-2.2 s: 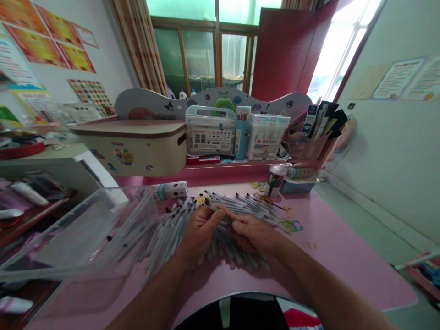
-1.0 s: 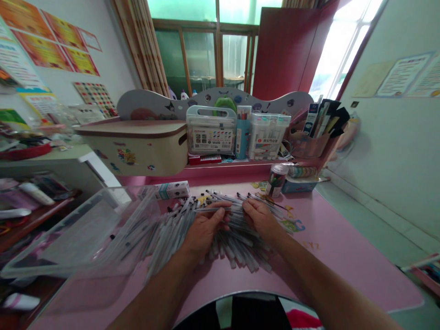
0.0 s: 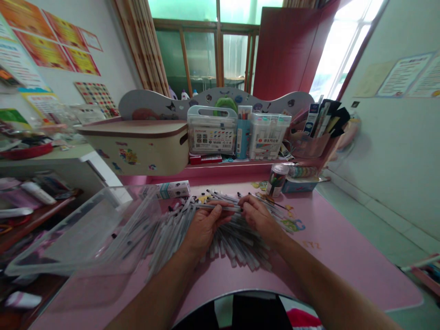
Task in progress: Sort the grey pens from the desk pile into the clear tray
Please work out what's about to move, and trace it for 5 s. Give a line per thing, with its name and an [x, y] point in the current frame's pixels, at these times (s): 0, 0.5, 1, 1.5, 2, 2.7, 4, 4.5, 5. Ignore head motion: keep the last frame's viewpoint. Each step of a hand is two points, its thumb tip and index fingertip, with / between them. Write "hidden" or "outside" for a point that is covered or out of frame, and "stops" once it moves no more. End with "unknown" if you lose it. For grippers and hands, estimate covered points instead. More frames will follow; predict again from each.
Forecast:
grey pen: [218, 207] [218, 207] [216, 206] [218, 209] [175, 197] [230, 229] hidden hidden hidden
thin black pen refill: hidden hidden hidden hidden [240, 190] [256, 207] hidden hidden hidden
left hand: [223, 205]/[228, 206] [223, 205]/[227, 205] [216, 201]/[219, 203] [220, 205]/[224, 208] [183, 192]/[186, 191] [230, 214]/[238, 212] unknown
right hand: [242, 204]/[240, 210] [240, 205]/[240, 218] [240, 209]/[240, 211] [237, 216]/[240, 217] [255, 202]/[258, 204] [245, 215]/[239, 211] [275, 203]/[273, 205] [276, 203]/[273, 205] [270, 198]/[270, 199]

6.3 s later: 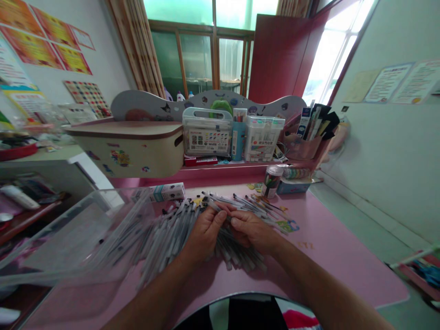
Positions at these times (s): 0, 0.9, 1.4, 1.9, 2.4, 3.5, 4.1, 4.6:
grey pen: [222, 212] [222, 239] [214, 209] [214, 208] [215, 207] [212, 205] [192, 196] [219, 232]
thin black pen refill: hidden hidden hidden hidden hidden hidden [231, 193] [261, 202]
left hand: [226, 211]/[230, 215] [233, 222]/[234, 213] [229, 216]/[232, 208] [220, 203]/[226, 205] [219, 203]/[223, 205] [210, 198]/[215, 202] [204, 193]/[203, 191] [220, 213]/[224, 211]
right hand: [231, 220]/[229, 228] [241, 199]/[244, 214] [240, 200]/[247, 214] [238, 203]/[243, 218] [237, 208]/[240, 214] [242, 213]/[240, 209] [238, 205]/[237, 210] [249, 214]/[246, 203]

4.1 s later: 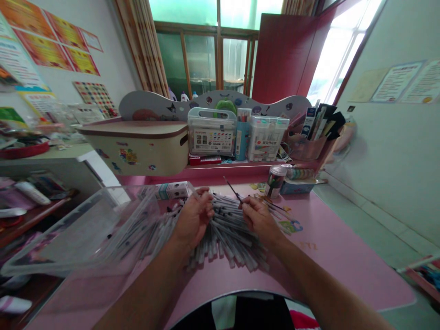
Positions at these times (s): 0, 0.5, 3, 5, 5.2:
grey pen: [196, 194] [222, 230] hidden hidden hidden
grey pen: hidden hidden hidden [258, 194] [248, 193]
thin black pen refill: [234, 192] [264, 201] hidden hidden hidden
left hand: [208, 192]/[207, 190] [223, 211]/[227, 209] unknown
right hand: [241, 204]/[240, 209] [252, 213]/[249, 202] [273, 209]/[274, 206] [265, 203]/[265, 206] [253, 202]/[253, 202]

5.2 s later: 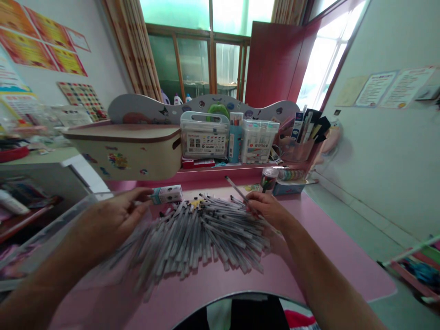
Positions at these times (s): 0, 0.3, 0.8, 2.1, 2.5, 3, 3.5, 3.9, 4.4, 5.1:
grey pen: [242, 195] [228, 207] [224, 208] [221, 210] [221, 210] [223, 211] [222, 211] [218, 209] [213, 233] [216, 205]
right hand: [247, 204]/[247, 204] [235, 217]/[232, 217] [230, 218]/[233, 226] [227, 220]/[215, 216] [228, 219]/[220, 220] [230, 225]/[233, 236] [228, 223]/[226, 228] [229, 223]/[220, 220] [237, 203]/[241, 218] [235, 207]/[240, 210]

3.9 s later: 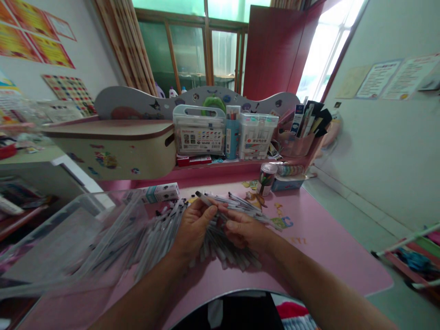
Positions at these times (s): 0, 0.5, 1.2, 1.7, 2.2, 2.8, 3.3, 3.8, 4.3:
grey pen: [214, 208] [210, 233] [213, 204] [213, 205] [212, 204] [213, 205] [211, 204] [210, 205] [183, 198]
left hand: [216, 205]/[215, 205] [226, 216]/[224, 211] [211, 200]/[214, 200] [211, 201]/[212, 201] [211, 200]/[213, 201] [211, 201]/[213, 202] [208, 199]/[210, 200] [205, 199]/[210, 203] [189, 189]/[189, 190]
right hand: [226, 222]/[217, 218] [234, 201]/[238, 216] [233, 205]/[237, 208] [232, 205]/[235, 210] [233, 204]/[234, 207] [233, 203]/[234, 216] [232, 206]/[234, 209] [230, 210]/[233, 213] [234, 202]/[237, 206]

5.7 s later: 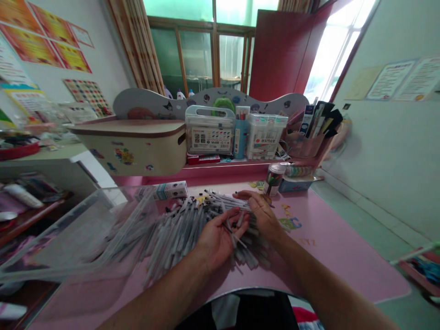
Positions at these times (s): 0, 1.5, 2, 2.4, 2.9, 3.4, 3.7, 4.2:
grey pen: hidden [252, 198] [235, 192] [229, 210] [228, 214] stops
left hand: [232, 213]/[236, 209] [122, 200]/[120, 196] [226, 211]/[224, 200] [232, 209]/[233, 210] [226, 209]/[229, 215] [228, 211]/[230, 216] [230, 215]/[232, 220] [227, 212]/[230, 217]
right hand: [250, 198]/[239, 195] [260, 203]/[260, 206] [246, 202]/[241, 198] [235, 221]/[227, 222] [231, 222]/[218, 223] [231, 222]/[226, 225] [234, 228]/[231, 233] [234, 223]/[233, 231]

